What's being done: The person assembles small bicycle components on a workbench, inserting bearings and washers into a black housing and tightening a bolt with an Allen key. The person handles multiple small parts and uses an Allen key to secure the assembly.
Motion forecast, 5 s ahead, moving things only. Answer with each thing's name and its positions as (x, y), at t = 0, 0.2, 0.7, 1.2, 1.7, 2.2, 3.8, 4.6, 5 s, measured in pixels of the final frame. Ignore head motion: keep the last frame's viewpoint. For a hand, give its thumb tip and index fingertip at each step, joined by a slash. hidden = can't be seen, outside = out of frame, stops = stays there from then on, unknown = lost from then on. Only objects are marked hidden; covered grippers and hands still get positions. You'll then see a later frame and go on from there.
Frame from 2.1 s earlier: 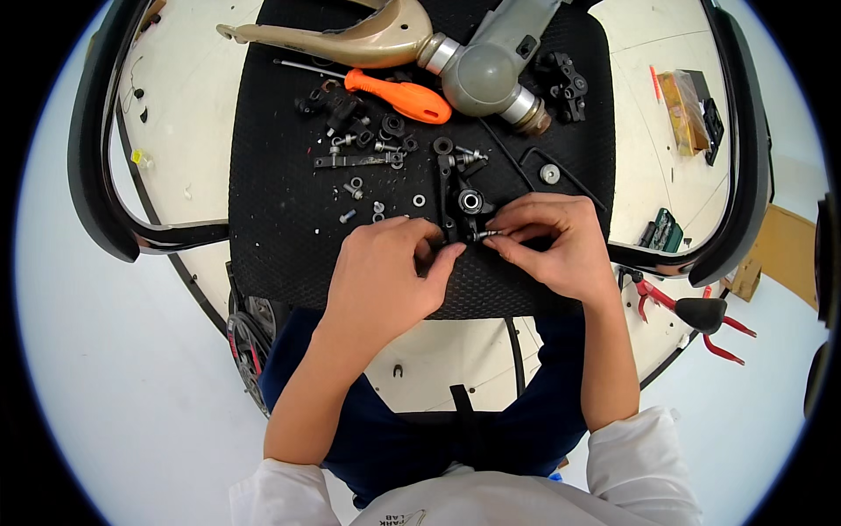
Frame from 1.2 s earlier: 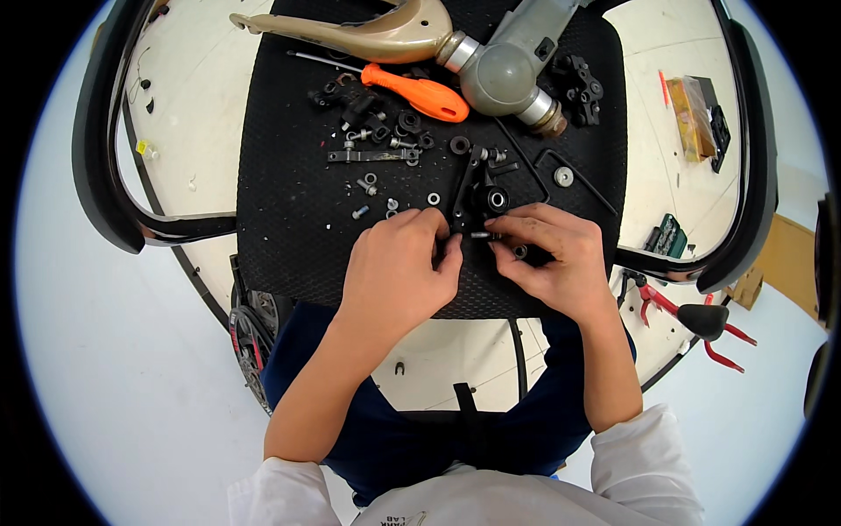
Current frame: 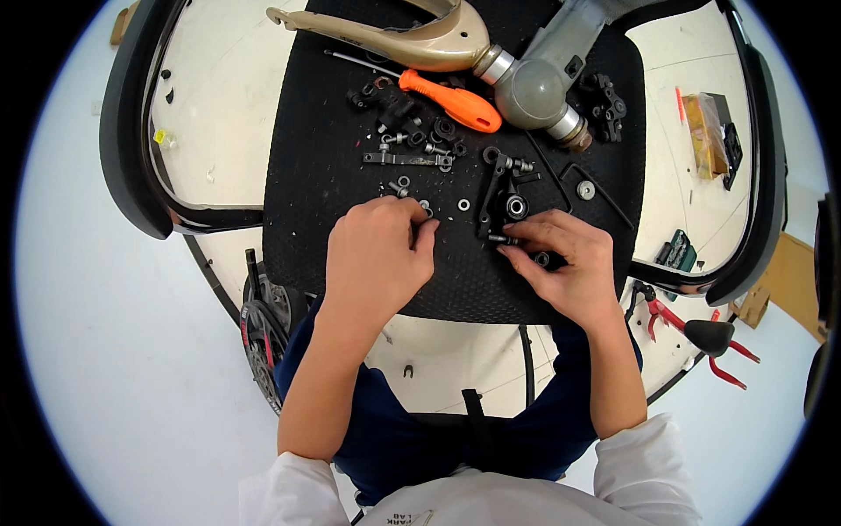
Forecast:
small silver washer: (429, 208) (430, 206) (485, 238) (491, 235) hidden hidden hidden hidden hidden
small silver washer: (464, 205) (464, 205) (464, 205) (464, 205) (464, 205) (464, 205) (485, 236) hidden hidden
left hand: (432, 227)/(415, 222) (430, 222)/(412, 217) (474, 254)/(469, 241) (481, 244)/(478, 235) (488, 243)/(479, 235) (475, 243)/(471, 237) (471, 246)/(471, 232) (477, 240)/(466, 230) (480, 231)/(471, 224)
right hand: (512, 250)/(512, 231) (512, 249)/(511, 230) (511, 249)/(511, 228) (512, 250)/(511, 231) (507, 257)/(501, 227) (498, 259)/(494, 234) (499, 256)/(496, 231) (505, 251)/(504, 231) (514, 251)/(513, 229)

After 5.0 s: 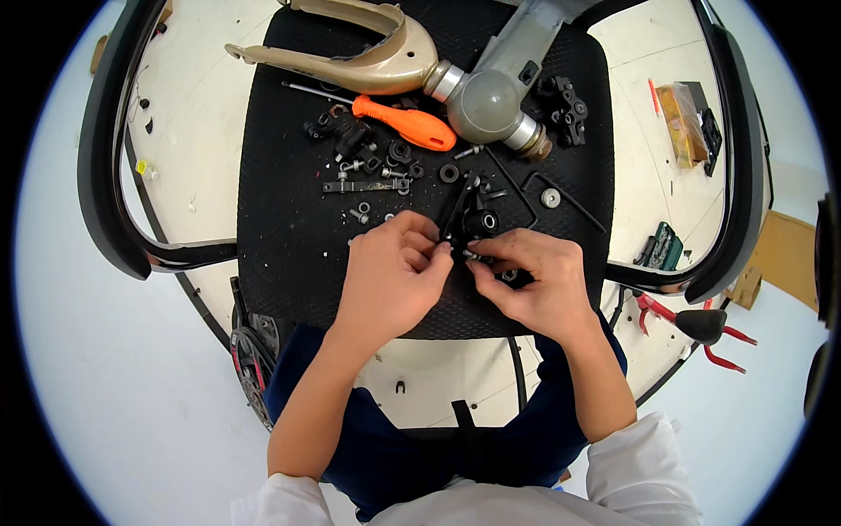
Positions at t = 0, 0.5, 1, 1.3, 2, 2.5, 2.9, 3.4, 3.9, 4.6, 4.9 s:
black brake caliper housing: (473, 216) (469, 217) (463, 213) (468, 214) (472, 210) (466, 204) (464, 199) (462, 199) stops
silver bolt: (472, 255) (461, 255) (451, 250) (457, 251) (470, 250) (472, 242) (473, 234) (469, 236) (472, 232) stops
left hand: (444, 251)/(436, 244) (446, 250)/(446, 241) (435, 238)/(434, 216) (440, 238)/(434, 219) (450, 232)/(448, 221) (446, 230)/(452, 240) (441, 229)/(455, 243) (451, 234)/(458, 254) (454, 230)/(467, 250) (451, 229)/(465, 243) (453, 226)/(464, 241)
right hand: (480, 268)/(477, 246) (470, 268)/(468, 249) (464, 262)/(460, 241) (468, 264)/(463, 241) (471, 259)/(468, 242) (478, 256)/(478, 227) (484, 241)/(487, 235) (484, 230)/(484, 235) (486, 227)/(486, 232) (484, 222)/(483, 236) (480, 216)/(482, 243)

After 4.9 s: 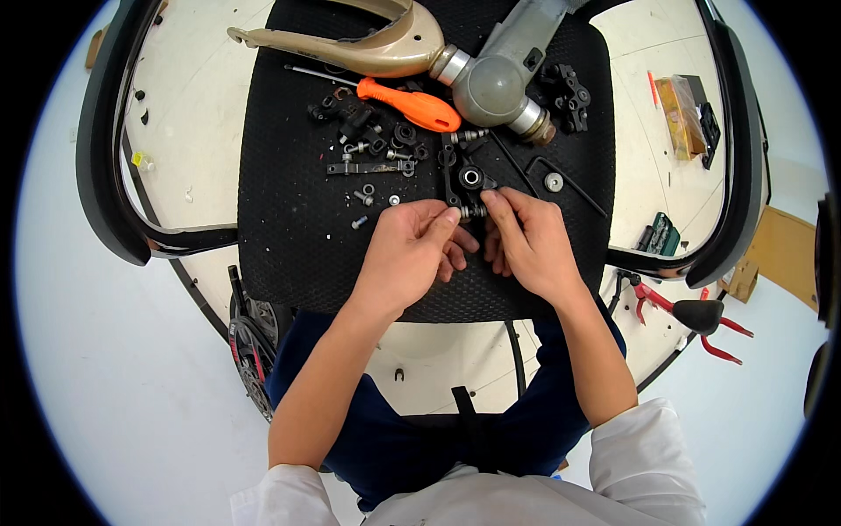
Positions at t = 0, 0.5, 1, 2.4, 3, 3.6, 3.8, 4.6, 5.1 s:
right hand: (485, 200)/(486, 227) (483, 202)/(484, 229) (493, 202)/(494, 245) (489, 207)/(493, 225) (491, 215)/(496, 215) (488, 218)/(495, 223) (492, 215)/(499, 226) (488, 212)/(498, 217) (488, 215)/(493, 213)

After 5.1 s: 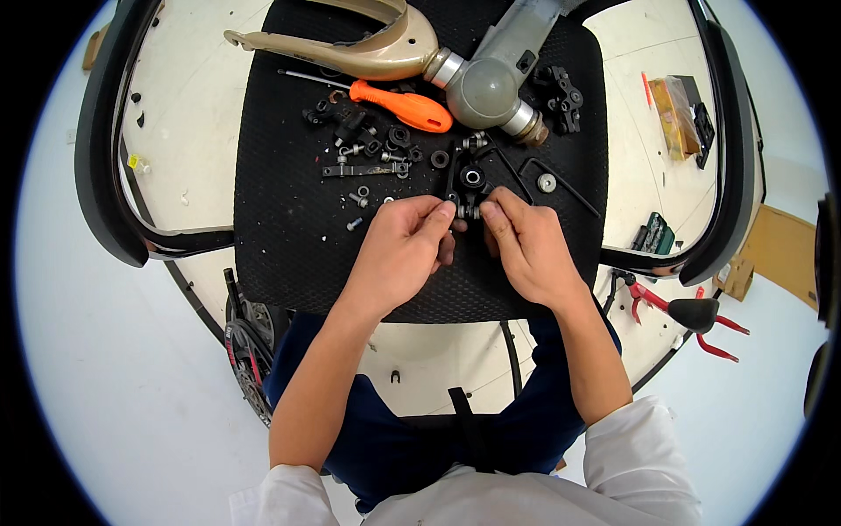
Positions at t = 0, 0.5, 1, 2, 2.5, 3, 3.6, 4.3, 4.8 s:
thin black Allen key: (511, 168) (511, 168) (511, 168) (511, 168) (511, 168) (511, 168) (511, 168) (511, 168) (493, 147)
left hand: (455, 204)/(462, 230) (454, 208)/(461, 231) (460, 209)/(467, 234) (455, 199)/(466, 227) (451, 199)/(461, 228) (453, 202)/(461, 229) (449, 200)/(455, 221) (449, 214)/(450, 238) (461, 169)/(440, 184)
right hand: (483, 216)/(487, 214) (483, 220)/(488, 218) (485, 217)/(491, 217) (492, 223)/(491, 204) (482, 211)/(484, 200) (485, 211)/(487, 211) (481, 205)/(476, 233) (480, 204)/(478, 235) (501, 163)/(508, 157)

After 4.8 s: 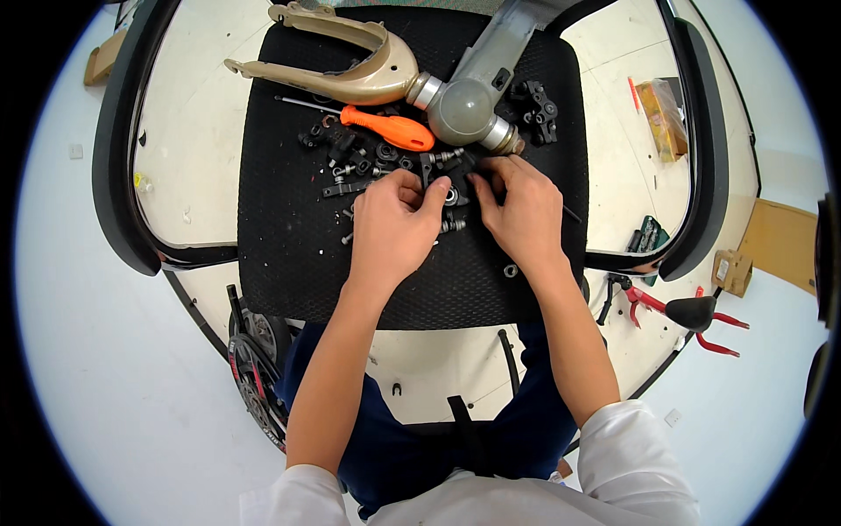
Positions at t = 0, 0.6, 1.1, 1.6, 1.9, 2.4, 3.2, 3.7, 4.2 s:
black brake caliper housing: (447, 195) (415, 201) (421, 203) (388, 191) (403, 202) (429, 208) (406, 208) (422, 228) (410, 212)
silver bolt: (453, 225) (419, 239) (418, 234) (395, 223) (404, 240) (429, 245) (424, 235) (422, 263) (428, 250)
thin black Allen key: (472, 163) (487, 164) (465, 236) (493, 195) (465, 205) stops
thick black Allen key: (570, 213) (570, 213) (570, 213) (570, 213) (521, 177) (475, 214) (450, 224) (454, 258) (449, 244)
left hand: (445, 185)/(426, 200) (391, 171)/(428, 175) (412, 157)/(428, 170) (374, 148)/(386, 162) (386, 157)/(418, 165) (406, 162)/(436, 174) (371, 156)/(395, 164) (411, 187)/(434, 202) (398, 190)/(404, 174)
right hand: (483, 177)/(490, 171) (495, 181)/(486, 176) (463, 245)/(455, 227) (495, 209)/(494, 204) (534, 187)/(537, 174) (479, 221)/(472, 217) (449, 230)/(441, 242) (447, 263)/(443, 250) (456, 240)/(445, 270)

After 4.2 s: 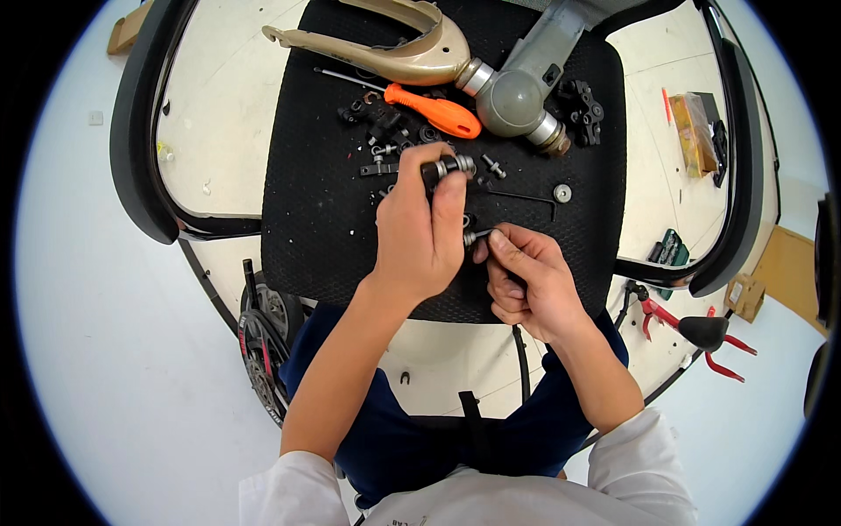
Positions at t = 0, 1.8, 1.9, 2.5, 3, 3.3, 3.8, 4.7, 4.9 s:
black brake caliper housing: (453, 197) (447, 217) (453, 221) (463, 241) (451, 259) (480, 241) (473, 219) (449, 216) (460, 218)
silver bolt: (469, 238) (438, 258) (443, 263) (440, 280) (418, 285) (464, 282) (465, 264) hidden hidden
thick black Allen key: (489, 234) (547, 190) (547, 192) (517, 217) (500, 239) (513, 207) (504, 190) (430, 290) (404, 264)
left hand: (444, 172)/(450, 158) (427, 146)/(467, 176) (439, 156)/(478, 188) (470, 187)/(495, 228) (467, 215)/(481, 255) (472, 190)/(491, 219) (455, 173)/(461, 189) (454, 151)/(463, 205) (438, 143)/(453, 194)
right hand: (496, 231)/(481, 261) (524, 210)/(518, 184) (526, 208)/(523, 181) (518, 224)/(518, 205) (508, 246)/(502, 227) (508, 213)/(507, 198) (495, 204)/(493, 197) (440, 292)/(440, 265) (432, 244)/(427, 225)

